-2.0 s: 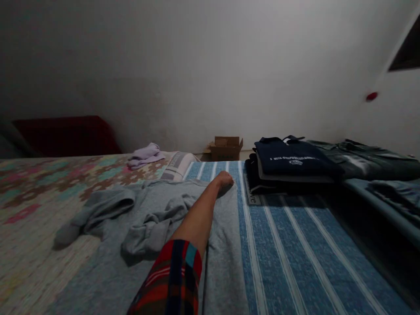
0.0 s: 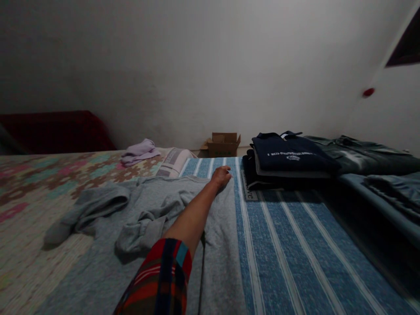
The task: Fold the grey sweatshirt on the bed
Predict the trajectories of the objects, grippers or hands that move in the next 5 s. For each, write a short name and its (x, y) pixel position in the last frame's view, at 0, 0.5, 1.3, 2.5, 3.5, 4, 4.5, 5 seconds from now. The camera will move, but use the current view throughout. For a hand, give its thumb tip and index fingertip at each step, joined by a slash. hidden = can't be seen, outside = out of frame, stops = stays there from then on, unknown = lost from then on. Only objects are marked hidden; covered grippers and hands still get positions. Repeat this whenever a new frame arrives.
left hand: (232, 174)/(231, 170) (222, 189)/(223, 181) (207, 209)/(203, 217) (233, 186)/(230, 185) unknown

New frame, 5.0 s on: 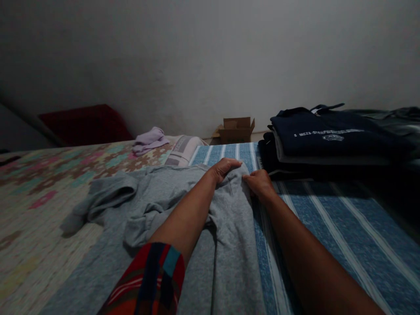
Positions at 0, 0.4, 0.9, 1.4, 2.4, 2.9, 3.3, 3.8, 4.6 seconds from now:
grey sweatshirt: (165, 245) (167, 248) (169, 249) (169, 250) (178, 250) (179, 250) (180, 251) stops
left hand: (244, 166)/(241, 166) (243, 166)/(242, 165) (241, 169)/(242, 164) (235, 173)/(238, 168) (235, 185)/(237, 185) stops
right hand: (243, 177)/(245, 185) (246, 179)/(245, 181) (247, 176)/(247, 178) (247, 173)/(248, 174) (247, 173)/(247, 172) (245, 168)/(248, 173) (247, 170)/(248, 171) (246, 171)/(244, 168) (247, 168)/(249, 170)

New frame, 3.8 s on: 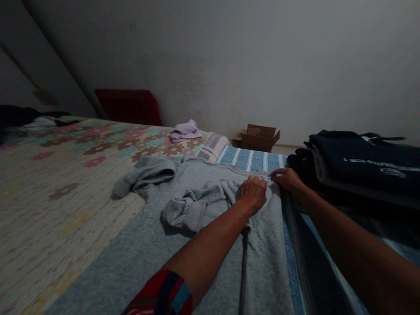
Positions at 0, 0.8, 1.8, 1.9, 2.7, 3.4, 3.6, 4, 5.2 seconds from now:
grey sweatshirt: (199, 239) (200, 240) (197, 236) (197, 237) (201, 238) (196, 265) (194, 270) (194, 275) (185, 303)
left hand: (261, 190)/(263, 189) (261, 188)/(262, 188) (279, 204)/(275, 196) (281, 208)/(275, 195) (280, 248)/(280, 232) (284, 308)/(286, 288) outside/(280, 300) outside/(260, 307) outside/(248, 297)

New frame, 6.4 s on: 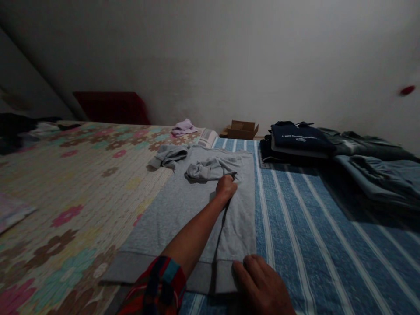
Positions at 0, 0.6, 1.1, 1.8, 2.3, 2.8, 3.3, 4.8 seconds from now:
left hand: (234, 188)/(236, 186) (237, 175)/(235, 175) (236, 179)/(233, 175) (251, 182)/(250, 182) (254, 174)/(255, 173) (255, 181)/(252, 176) (250, 204)/(250, 194) (229, 285)/(245, 266)
right hand: (249, 278)/(234, 266) (243, 274)/(233, 267) (242, 274)/(232, 269) (239, 270)/(233, 267) (238, 266)/(232, 265) (242, 265)/(234, 264) (244, 275)/(233, 265) (255, 295)/(250, 274)

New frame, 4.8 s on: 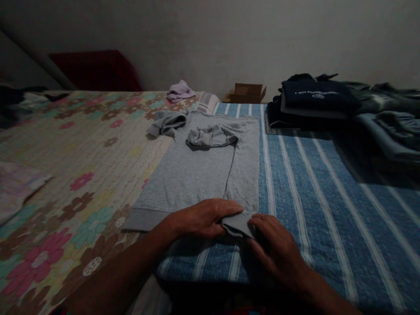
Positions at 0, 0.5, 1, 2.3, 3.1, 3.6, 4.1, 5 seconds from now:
left hand: (230, 233)/(245, 219) (226, 223)/(245, 219) (220, 226)/(242, 224) (222, 228)/(241, 228) (232, 219)/(245, 222) unknown
right hand: (254, 240)/(249, 225) (247, 257)/(234, 246) (253, 265)/(245, 249) (245, 277)/(256, 265) (247, 268)/(252, 255) (248, 270)/(255, 258) (242, 280)/(251, 280) (247, 239)/(246, 246)

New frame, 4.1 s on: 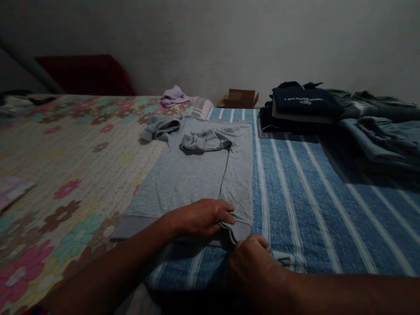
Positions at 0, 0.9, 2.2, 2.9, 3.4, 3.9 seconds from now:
left hand: (214, 229)/(233, 231) (219, 250)/(228, 234) (216, 238)/(215, 231) (250, 193)/(252, 180) (253, 198)/(248, 178) (252, 199)/(247, 177)
right hand: (237, 286)/(246, 286) (242, 244)/(240, 250) (227, 245)/(219, 229) (219, 237)/(217, 230) (221, 233)/(217, 229) (217, 234)/(215, 230)

